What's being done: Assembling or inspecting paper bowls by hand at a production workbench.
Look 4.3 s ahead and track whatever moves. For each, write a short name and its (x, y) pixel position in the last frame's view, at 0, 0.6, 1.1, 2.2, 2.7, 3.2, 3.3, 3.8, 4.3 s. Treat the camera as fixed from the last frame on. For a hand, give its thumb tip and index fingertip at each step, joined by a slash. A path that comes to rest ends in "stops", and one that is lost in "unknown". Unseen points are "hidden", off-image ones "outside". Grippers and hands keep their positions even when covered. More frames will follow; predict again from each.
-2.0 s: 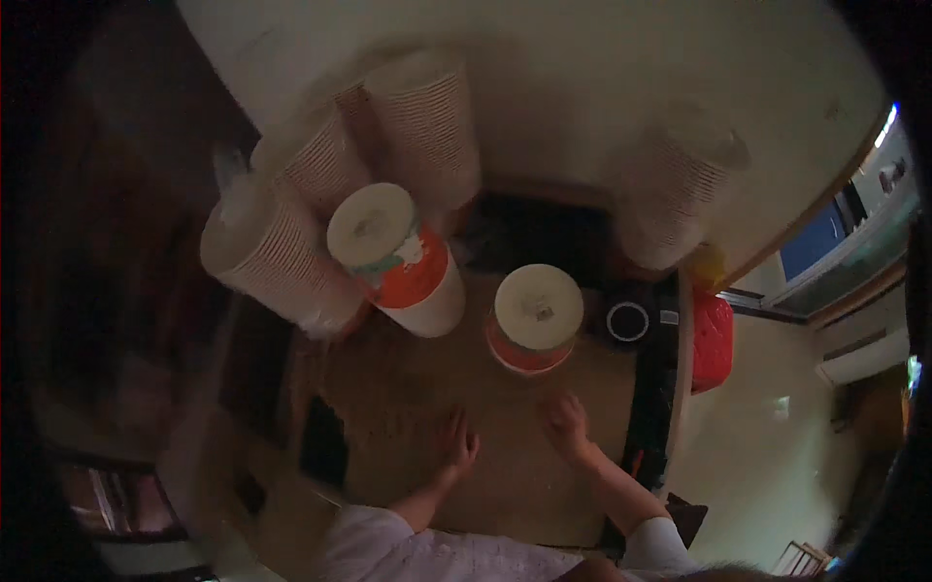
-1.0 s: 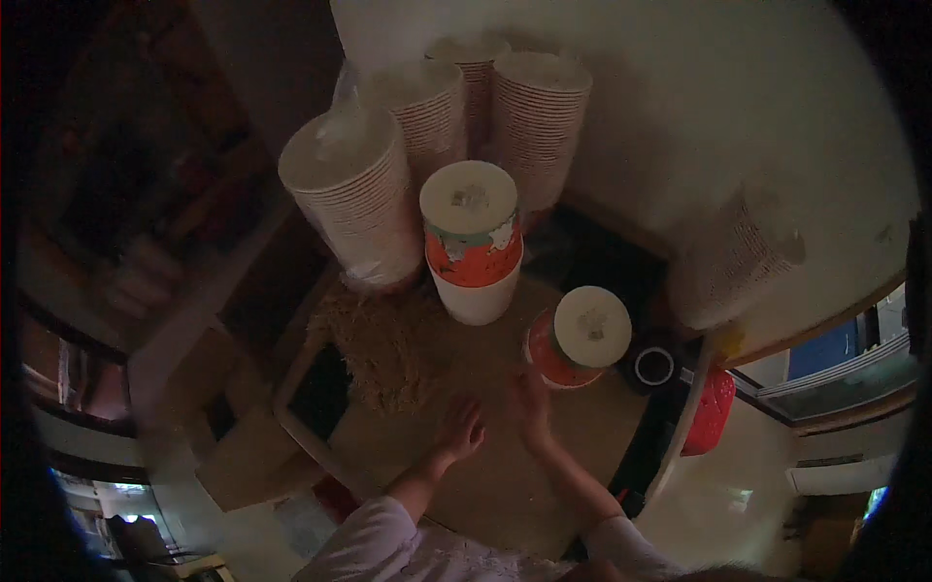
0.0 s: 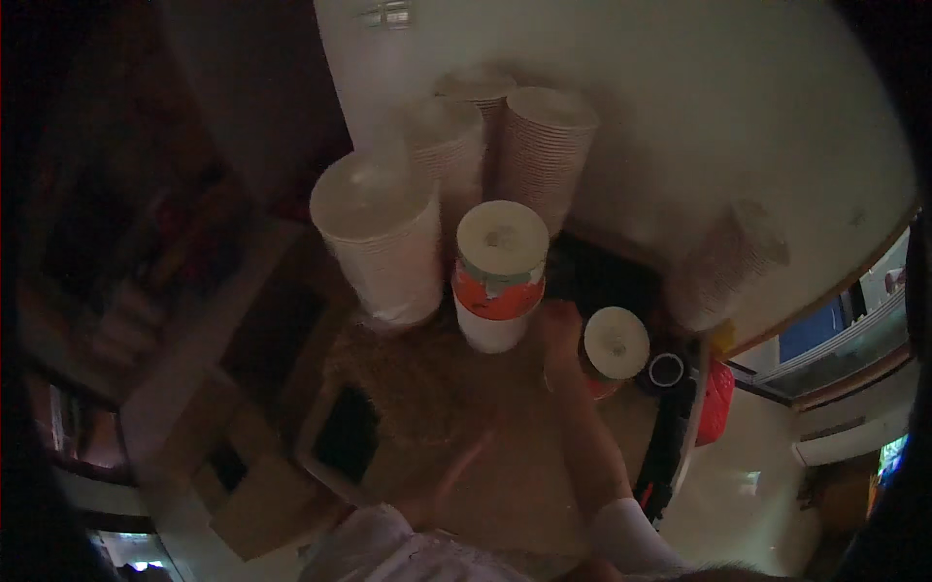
orange printed paper bowl: (501, 258) (543, 274) (566, 265) (562, 479) stops
piece of brown twine: hidden hidden hidden hidden hidden (424, 415) (426, 441) (482, 519) (526, 534)
left hand: (503, 419)/(502, 411) (491, 310)/(491, 310) (492, 281)/(493, 282) (428, 426)/(427, 423) (451, 402)/(439, 394) (428, 419)/(429, 423) (431, 449)/(432, 452) (474, 535)/(474, 535) (460, 526)/(459, 525)
right hand: (553, 314)/(556, 308) (580, 304)/(576, 306) (596, 282)/(589, 273) (566, 524)/(568, 514) (545, 534)/(547, 524) (502, 535)/(502, 527) (499, 534)/(498, 525) (491, 516)/(479, 517) (600, 529)/(589, 530)

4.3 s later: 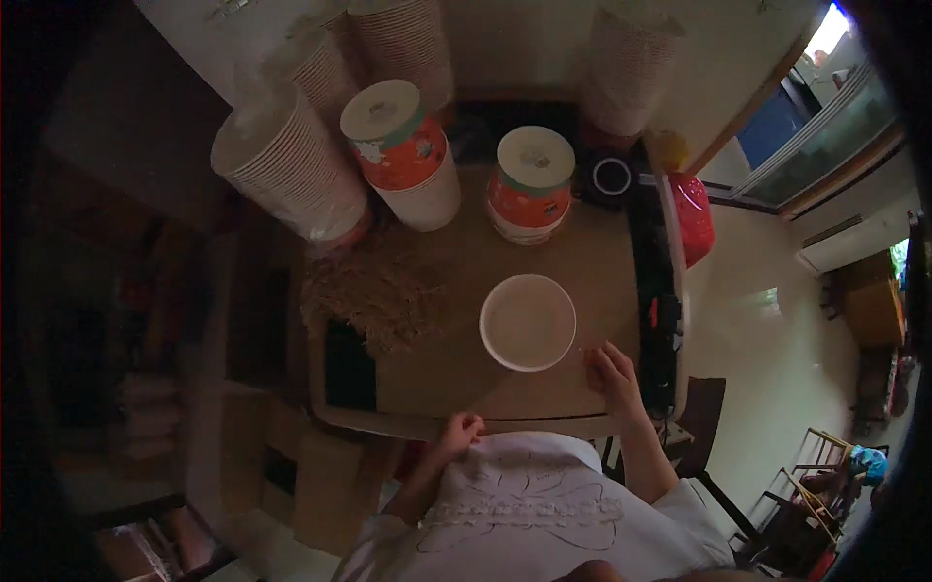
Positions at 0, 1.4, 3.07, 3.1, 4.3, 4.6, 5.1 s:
orange printed paper bowl: (527, 323) (492, 337) (501, 344) (503, 346) (520, 350) (517, 346) (503, 347)
piece of brown twine: (536, 396) (519, 359) (552, 355) (553, 357) (558, 352) (557, 357) (545, 360)
left hand: (478, 423)/(478, 423) (501, 371)/(506, 355) (543, 361)/(544, 356) (544, 361)/(544, 356) (557, 368)/(543, 343) (541, 354)/(534, 340) (538, 349)/(544, 347)
right hand: (598, 352)/(588, 357) (520, 378)/(515, 375) (551, 364)/(545, 362) (552, 365)/(546, 362) (553, 363)/(555, 339) (555, 361)/(557, 341) (547, 371)/(545, 367)

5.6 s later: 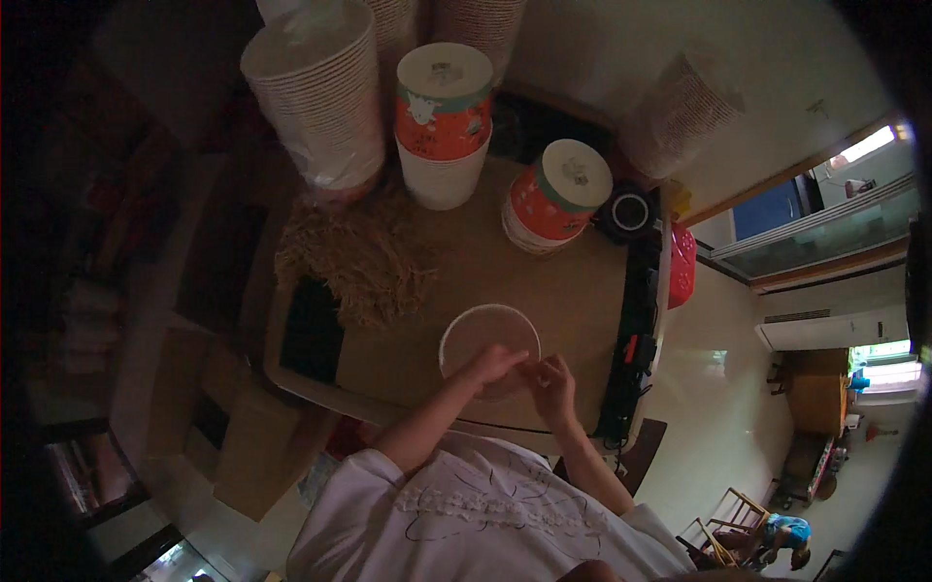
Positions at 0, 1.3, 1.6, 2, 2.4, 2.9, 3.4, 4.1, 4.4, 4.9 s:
piece of brown twine: (532, 365) (534, 391) (531, 392) (534, 387) (536, 389) (537, 385) stops
left hand: (526, 358)/(521, 368) (531, 382)/(531, 388) stops
right hand: (535, 369)/(536, 368) (531, 396)/(538, 398) (531, 398)/(537, 400) (534, 399)/(539, 394) (539, 400)/(540, 396) (539, 395)/(540, 396) (546, 392)/(547, 391) (542, 375)/(542, 376) (543, 379)/(543, 378) (538, 384)/(535, 382)

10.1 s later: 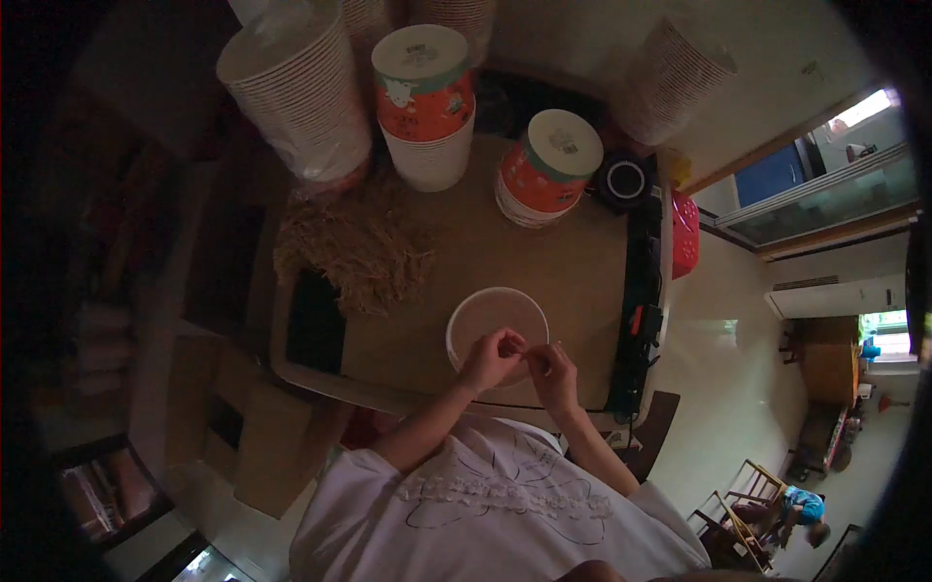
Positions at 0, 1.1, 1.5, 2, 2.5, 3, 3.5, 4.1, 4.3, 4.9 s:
orange printed paper bowl: (497, 332) (497, 332) (497, 332) (497, 332) (497, 335) (498, 298) (501, 298) (501, 298) (501, 298) (503, 289)
piece of brown twine: (527, 352) (526, 349) (529, 349) (547, 368) (546, 377) (527, 360) (522, 363) (522, 360) (522, 359) (515, 369)
left hand: (520, 353)/(521, 345) (521, 342)/(516, 341) (525, 348)/(521, 346) (541, 376)/(536, 376) (546, 405)/(545, 401) (521, 377)/(528, 365) (524, 370)/(525, 371) (518, 367)/(520, 368) (519, 366)/(520, 368) (505, 341)/(508, 338)
right hand: (532, 358)/(532, 357) (536, 358)/(534, 357) (532, 360)/(534, 355) (558, 367)/(554, 364) (554, 378)/(551, 373) (532, 374)/(532, 381) (529, 383)/(524, 379) (529, 380)/(525, 384) (526, 381)/(521, 381) (525, 398)/(519, 401)

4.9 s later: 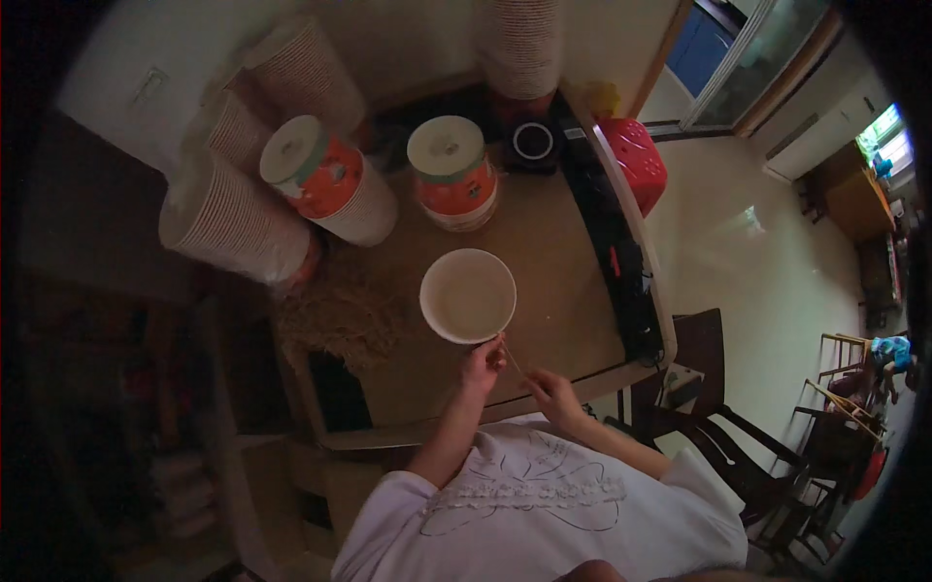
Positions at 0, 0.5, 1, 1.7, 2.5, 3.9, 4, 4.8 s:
orange printed paper bowl: (467, 295) (498, 278) (503, 277) (490, 279) (469, 348) (480, 359) (480, 359) (477, 350)
piece of brown twine: (513, 361) (497, 338) (502, 329) (527, 358) (504, 338) stops
left hand: (495, 339)/(498, 336) (492, 345)/(493, 343) (495, 333)/(494, 327) (493, 320)/(491, 306) (475, 334)/(476, 321) (486, 337)/(490, 330) stops
right hand: (529, 384)/(527, 388) (521, 356)/(522, 345) (505, 342)/(505, 336) (532, 308)/(529, 318) (507, 349)/(506, 341) (513, 343)/(513, 343) (513, 343)/(512, 342) (514, 333)/(511, 334)

